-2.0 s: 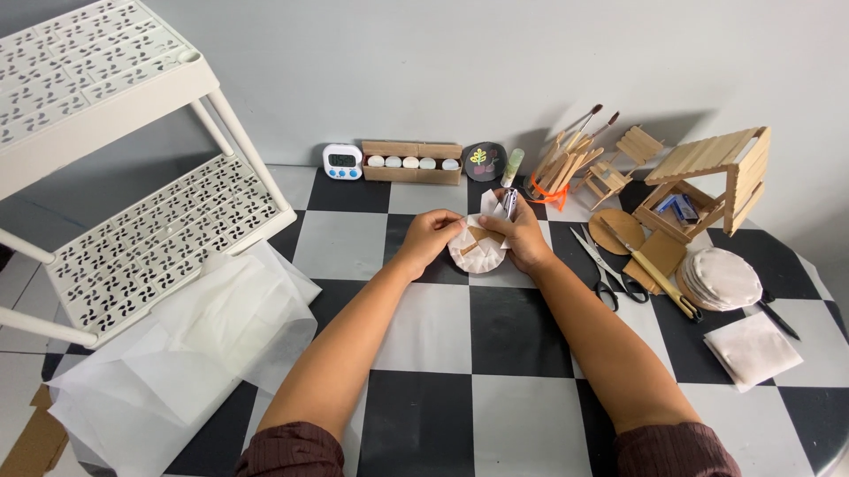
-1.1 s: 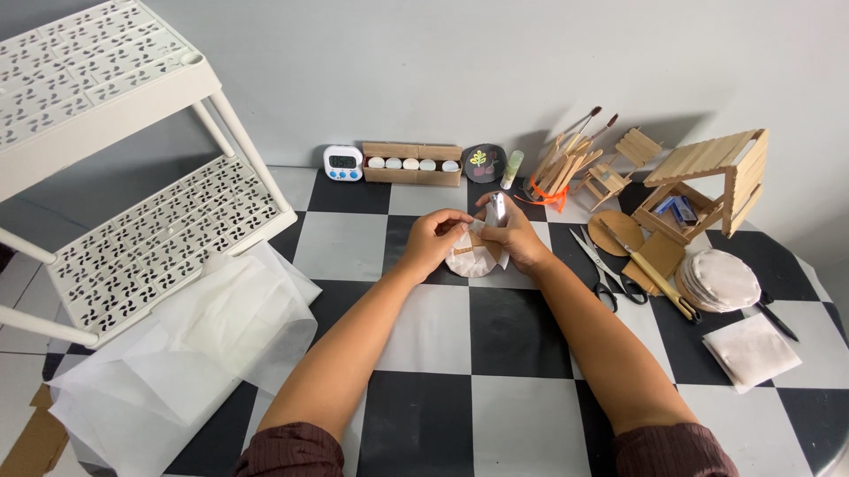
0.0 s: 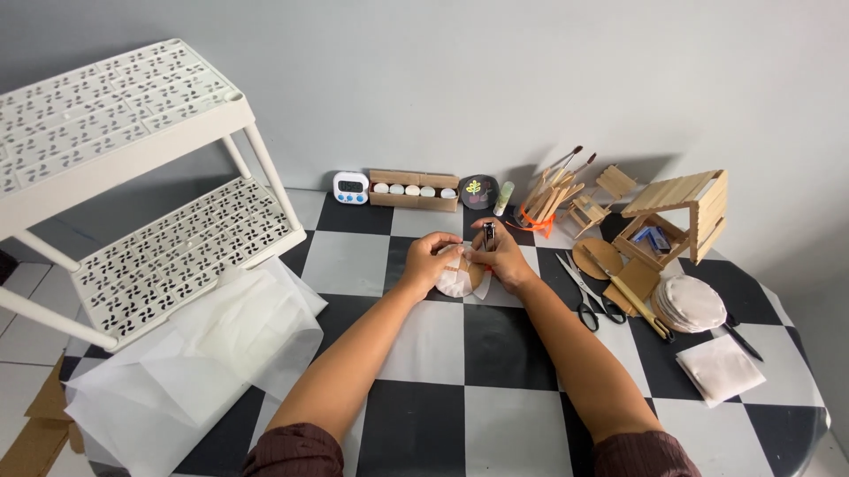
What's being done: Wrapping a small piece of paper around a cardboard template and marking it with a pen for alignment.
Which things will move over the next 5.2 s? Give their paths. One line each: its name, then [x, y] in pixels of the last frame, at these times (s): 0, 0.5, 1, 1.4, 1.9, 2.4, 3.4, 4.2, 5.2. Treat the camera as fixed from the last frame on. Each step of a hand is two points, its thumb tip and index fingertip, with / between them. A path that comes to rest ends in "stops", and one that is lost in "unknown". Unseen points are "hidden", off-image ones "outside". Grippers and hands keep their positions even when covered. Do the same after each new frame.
orange and metal stapler: [490, 237] [490, 244] [507, 241] [514, 233] [512, 232] [520, 231] [520, 235] [513, 236] [511, 231]
right hand: [465, 257]/[473, 226] [463, 257]/[476, 234] [525, 222]/[505, 223] [514, 229]/[516, 223] [490, 244]/[500, 215] [490, 245]/[512, 223] [539, 222]/[509, 228] [527, 225]/[507, 224] [518, 232]/[515, 216]

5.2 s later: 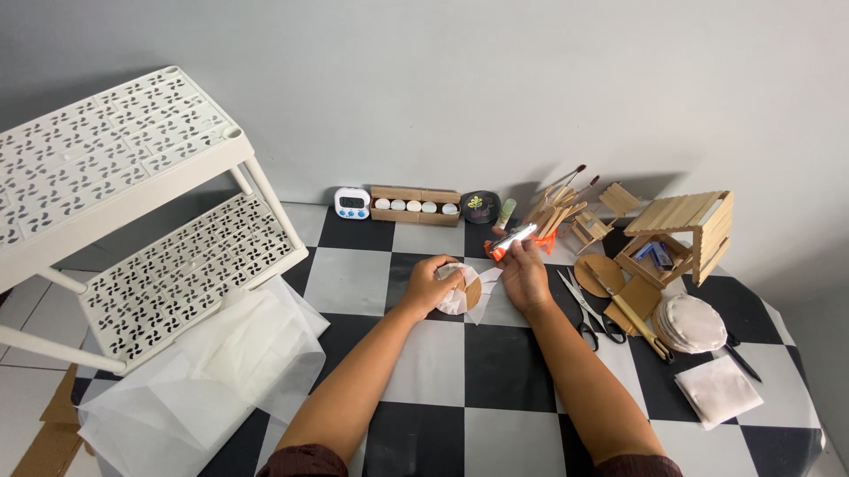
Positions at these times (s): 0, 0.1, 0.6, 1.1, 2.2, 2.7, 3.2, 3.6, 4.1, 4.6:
orange and metal stapler: [512, 241] [508, 242] [487, 250] [485, 252] [484, 253] [484, 253] [483, 255] [483, 255] [488, 252] [509, 250]
left hand: [463, 274]/[462, 269] [465, 276]/[463, 271] [465, 276]/[463, 271] [467, 276]/[465, 274] [463, 276]/[462, 270] [463, 278]/[463, 270] [477, 280]/[471, 265] [474, 277]/[471, 267] [463, 284]/[469, 249] [456, 275]/[458, 252]
right hand: [519, 242]/[517, 225] [514, 242]/[511, 232] [489, 250]/[492, 243] [483, 252]/[487, 243] [482, 252]/[487, 244] [482, 253]/[488, 243] [480, 258]/[487, 247] [480, 258]/[489, 247] [486, 253]/[495, 244] [512, 246]/[512, 238]

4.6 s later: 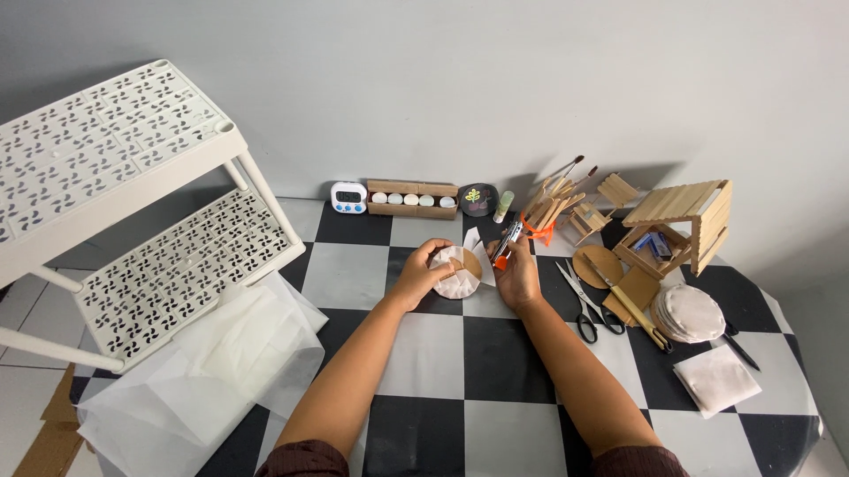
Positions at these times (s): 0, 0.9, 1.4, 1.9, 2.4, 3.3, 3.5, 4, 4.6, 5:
cardboard disc wrapped in white sheet: [456, 272] [458, 270] [458, 272] [457, 274] [459, 275] [459, 279] [461, 284] [463, 293] [465, 287] [464, 285]
left hand: [454, 270]/[456, 247] [449, 254]/[451, 248] [447, 260]/[454, 250] [446, 256]/[454, 250] [449, 261]/[450, 245] [447, 271]/[457, 254] [449, 274]/[460, 260] [453, 281]/[463, 274] [461, 273]/[461, 259] [463, 269]/[458, 268]
right hand: [509, 240]/[509, 232] [465, 273]/[485, 240] [465, 273]/[483, 241] [465, 273]/[484, 241] [465, 274]/[484, 242] [462, 272]/[483, 245] [467, 267]/[484, 246] [468, 265]/[482, 246] [470, 263]/[488, 243] [475, 256]/[493, 240]

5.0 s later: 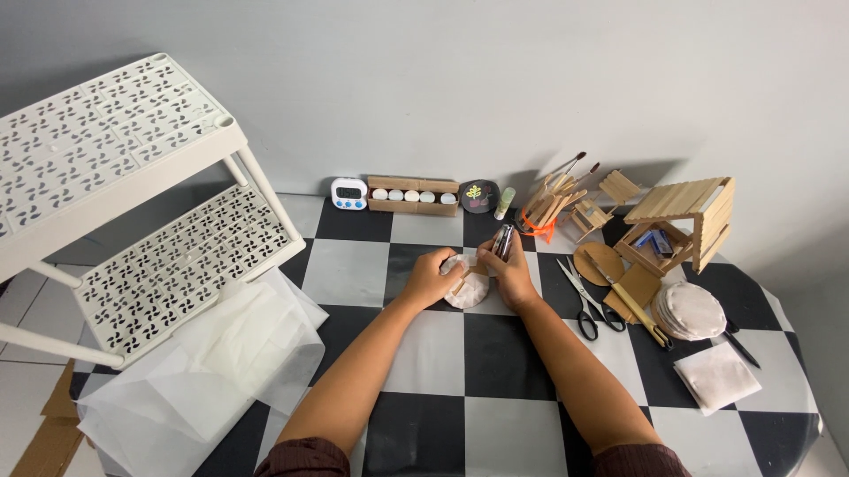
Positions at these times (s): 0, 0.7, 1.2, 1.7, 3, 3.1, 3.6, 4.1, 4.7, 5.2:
cardboard disc wrapped in white sheet: [466, 282] [465, 290] [466, 290] [466, 291] [466, 293] [466, 294] [465, 292] [462, 276] [458, 262] [456, 265]
orange and metal stapler: [503, 242] [499, 240] [485, 247] [482, 249] [484, 248] [484, 249] [485, 248] [503, 241] stops
left hand: [464, 266]/[460, 264] [464, 275]/[463, 272] [465, 275]/[463, 272] [467, 276]/[465, 272] [476, 278]/[472, 257] [475, 277]/[472, 256] [473, 278]/[471, 252] [466, 274]/[466, 253] [454, 258]/[445, 248] [450, 250]/[442, 240]
right hand: [476, 253]/[494, 237] [499, 237]/[502, 222] [479, 248]/[487, 233] [477, 249]/[482, 234] [477, 251]/[482, 236] [477, 251]/[483, 236] [478, 251]/[487, 237] [502, 237]/[506, 229] [478, 249]/[493, 237] [471, 259]/[491, 240]

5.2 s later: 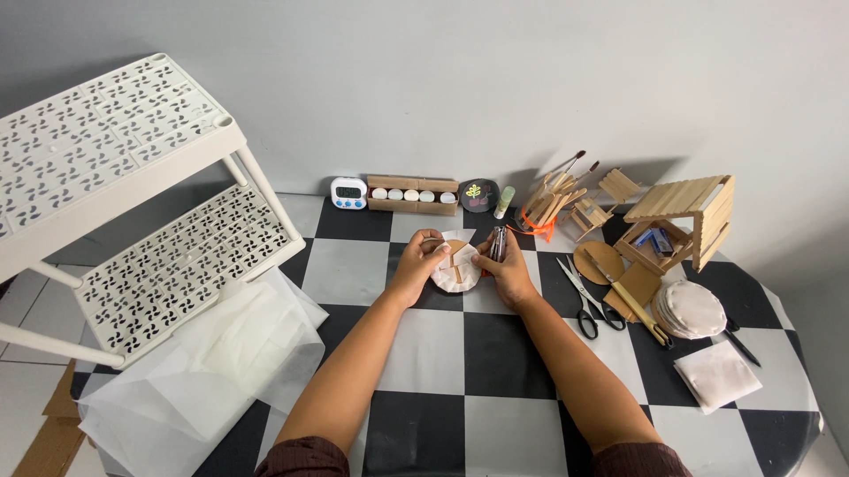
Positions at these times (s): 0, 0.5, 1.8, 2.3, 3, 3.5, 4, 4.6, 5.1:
cardboard disc wrapped in white sheet: [455, 265] [455, 267] [463, 283] [463, 285] [460, 287] [463, 287] [460, 286] [457, 279] [455, 275]
left hand: [448, 250]/[441, 240] [450, 253]/[450, 240] [456, 265]/[456, 252] [456, 268]/[456, 254] [457, 270]/[458, 257] [457, 265]/[460, 264] [456, 264]/[458, 263] [454, 263]/[452, 259] [452, 261]/[452, 257]
right hand: [470, 259]/[490, 239] [470, 260]/[489, 240] [476, 251]/[492, 239] [475, 255]/[488, 243] [463, 269]/[476, 251] [463, 267]/[477, 250] [463, 269]/[474, 253] [481, 248]/[483, 242] [484, 247]/[487, 242]

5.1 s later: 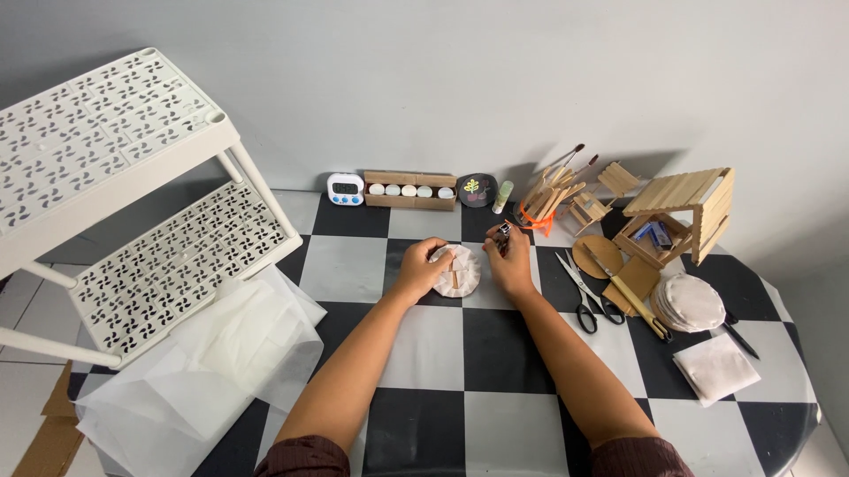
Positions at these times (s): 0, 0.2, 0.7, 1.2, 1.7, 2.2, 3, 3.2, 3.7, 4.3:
orange and metal stapler: [503, 238] [504, 237] [503, 231] [484, 236] [476, 239] [478, 239] [477, 243] [478, 242] [504, 227] [514, 224]
left hand: [452, 256]/[453, 252] [452, 256]/[452, 252] [455, 260]/[455, 257] [459, 261]/[457, 258] [461, 261]/[459, 257] [460, 263]/[459, 255] [474, 271]/[466, 255] [472, 273]/[465, 253] [455, 266]/[459, 242] [458, 266]/[455, 257]
right hand: [484, 243]/[487, 237] [487, 243]/[489, 237] [493, 241]/[501, 226] [473, 248]/[478, 228] [468, 254]/[469, 231] [469, 254]/[469, 236] [466, 262]/[469, 238] [466, 261]/[470, 238] [491, 235]/[501, 220] [494, 238]/[517, 228]

